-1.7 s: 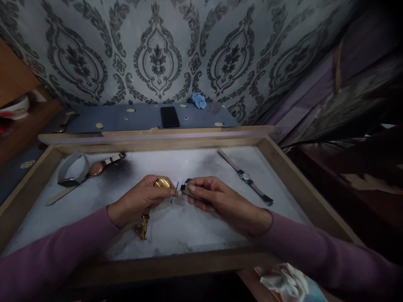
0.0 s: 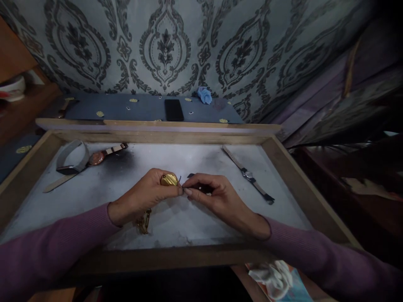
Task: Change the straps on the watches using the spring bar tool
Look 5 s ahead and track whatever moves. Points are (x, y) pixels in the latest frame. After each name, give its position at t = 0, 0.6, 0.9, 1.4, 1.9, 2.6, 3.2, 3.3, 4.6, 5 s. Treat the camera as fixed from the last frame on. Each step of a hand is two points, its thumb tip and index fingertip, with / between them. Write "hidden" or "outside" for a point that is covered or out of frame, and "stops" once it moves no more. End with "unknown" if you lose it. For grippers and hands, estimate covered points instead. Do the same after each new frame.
gold watch: (169, 180) (171, 178) (173, 183) (173, 181) (170, 179) (168, 176) (168, 175) (169, 176) (176, 168) (155, 166)
olive watch strap with black end: (195, 189) (189, 189) (190, 187) (190, 188) (188, 190) (187, 187) (186, 185) (188, 186) hidden hidden
left hand: (186, 192)/(169, 195) (178, 187)/(178, 190) (179, 195)/(178, 195) (180, 194)/(183, 194) (183, 191)/(176, 196) (186, 184)/(173, 193) (184, 184)/(171, 193) (184, 184)/(172, 193) (184, 173)/(183, 179) (161, 171)/(162, 179)
right hand: (183, 190)/(182, 193) (186, 185)/(185, 189) (187, 186)/(185, 188) (189, 188)/(185, 191) (186, 189)/(182, 192) (183, 187)/(187, 187) (183, 186)/(184, 185) (184, 189)/(184, 186) (210, 157)/(213, 161) (177, 169)/(181, 173)

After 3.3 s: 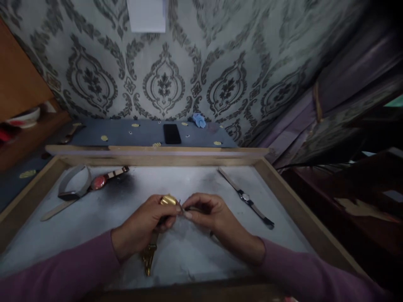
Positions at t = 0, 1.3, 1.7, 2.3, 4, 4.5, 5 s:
gold watch: (168, 201) (174, 193) (156, 191) (65, 209) (47, 216) hidden hidden
olive watch strap with black end: (186, 211) hidden hidden hidden (61, 235) (55, 234) (55, 234)
smartwatch with pale gray band: (69, 195) (69, 195) (69, 195) (69, 195) (69, 195) (72, 191) (126, 193)
left hand: (183, 210)/(171, 219) (183, 198)/(182, 204) (162, 196)/(162, 204) (64, 219)/(67, 218) (25, 229)/(35, 227) (62, 196)/(71, 196) (116, 196)/(120, 201)
right hand: (183, 214)/(183, 211) (206, 181)/(209, 184) (176, 193)/(180, 196) (95, 209)/(94, 211) (72, 217)/(65, 223) (105, 217)/(101, 217) (187, 192)/(188, 196)

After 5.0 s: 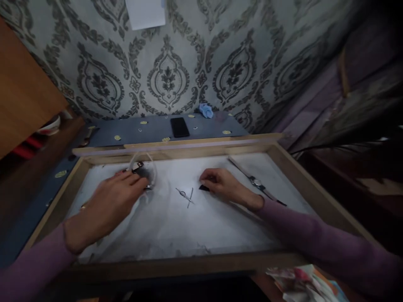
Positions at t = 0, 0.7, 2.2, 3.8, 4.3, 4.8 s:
smartwatch with pale gray band: (145, 185) (167, 189) (187, 190) (191, 187) stops
pale gray perforated strap: hidden hidden (168, 170) (188, 167) stops
thin silver spring bar tool: (185, 195) (187, 196) (203, 182) (204, 187) stops
flat dark metal blade: (205, 188) (208, 208) stops
left hand: (138, 188)/(141, 192) (153, 199)/(158, 197) (181, 195)/(182, 194) (128, 203)/(138, 200) (75, 201)/(93, 194) (80, 233)/(96, 201)
right hand: (200, 182)/(201, 185) (192, 196)/(191, 198) (200, 187)/(200, 183) (201, 189)/(202, 192) unknown

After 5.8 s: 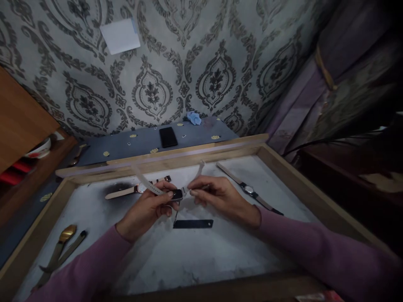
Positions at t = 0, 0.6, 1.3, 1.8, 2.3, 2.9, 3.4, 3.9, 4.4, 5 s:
smartwatch with pale gray band: (176, 195) (170, 190) (171, 190) (177, 196) (177, 198) (184, 209) (183, 209) (182, 207) (178, 203) (180, 199)
pale gray perforated strap: (149, 185) (151, 198) (154, 194) (161, 179) (164, 172) (147, 231) (144, 238) (150, 237) (157, 239) (174, 247)
thin silver spring bar tool: (194, 192) (197, 188) (200, 186) (205, 181) (205, 180) (205, 181) (205, 183) (205, 182) (204, 190) (205, 187)
left hand: (177, 191)/(175, 190) (174, 191)/(173, 183) (175, 191)/(174, 184) (178, 202)/(179, 194) (168, 184)/(176, 192) (182, 216)/(186, 205) (183, 217)/(186, 206) (185, 216)/(184, 203) (184, 210)/(181, 195) (190, 222)/(184, 186)
right hand: (191, 191)/(188, 192) (189, 189)/(186, 185) (189, 189)/(186, 184) (194, 181)/(191, 182) (193, 181)/(190, 183) (196, 174)/(190, 183) (199, 174)/(187, 182) (202, 172)/(188, 181) (194, 185)/(179, 193) (202, 177)/(183, 182)

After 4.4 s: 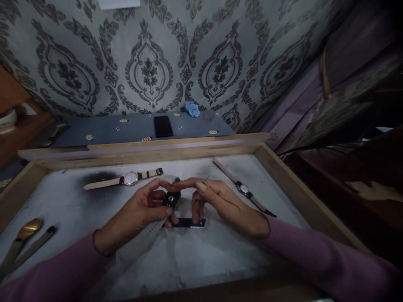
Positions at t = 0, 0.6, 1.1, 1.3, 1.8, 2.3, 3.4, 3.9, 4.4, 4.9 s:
smartwatch with pale gray band: (171, 200) (174, 196) (177, 210) (177, 208) (176, 211) stops
pale gray perforated strap: (142, 242) (163, 254) (162, 275) (169, 275) (175, 268) (176, 265) (175, 259) (179, 263) (178, 267) (178, 266)
thin silver spring bar tool: (203, 187) (206, 185) (213, 179) (209, 181) (195, 185) (197, 187) (184, 195) (182, 198) stops
left hand: (178, 208)/(174, 190) (183, 223)/(179, 181) (186, 245)/(187, 191) (187, 238)/(184, 189) (183, 235)/(182, 195) (185, 237)/(180, 197) (181, 233)/(180, 197) (185, 232)/(178, 201) (183, 234)/(177, 201) (185, 229)/(177, 202)
right hand: (193, 182)/(172, 188) (204, 173)/(180, 176) (211, 165)/(186, 170) (204, 170)/(182, 175) (189, 178)/(175, 186) (192, 178)/(178, 189) (181, 192)/(182, 201) (183, 196)/(181, 204) (180, 196)/(182, 206) (179, 197)/(181, 205)

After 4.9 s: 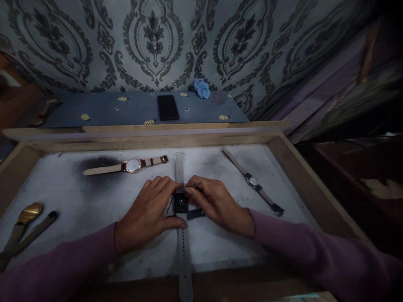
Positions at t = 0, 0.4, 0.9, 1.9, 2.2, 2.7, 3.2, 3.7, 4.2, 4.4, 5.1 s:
smartwatch with pale gray band: (181, 203) (180, 203) (180, 204) (182, 205) (190, 204) (198, 217) (194, 204) (206, 190) (200, 198) (201, 197) (273, 155)
pale gray perforated strap: (184, 256) (183, 256) (183, 257) (187, 263) (185, 273) outside (177, 284) (181, 255) (186, 262) (184, 261) (254, 243)
thin silver spring bar tool: (189, 190) (188, 189) (189, 187) (190, 185) (207, 177) (219, 182) (214, 176) (233, 165) (220, 179) (221, 178) (318, 132)
left hand: (192, 221)/(183, 193) (191, 222)/(182, 194) (191, 225)/(182, 195) (184, 220)/(177, 179) (201, 217)/(198, 209) (216, 235)/(209, 219) (197, 202)/(207, 207) (205, 217)/(200, 204) (207, 220)/(199, 206) (210, 221)/(202, 207) (250, 203)/(241, 197)
right hand: (187, 189)/(188, 197) (183, 191)/(185, 198) (184, 186)/(188, 196) (182, 186)/(181, 192) (200, 174)/(193, 182) (216, 174)/(200, 181) (207, 171)/(196, 176) (226, 162)/(212, 168) (208, 178)/(204, 184) (211, 177)/(206, 183) (335, 115)/(284, 132)

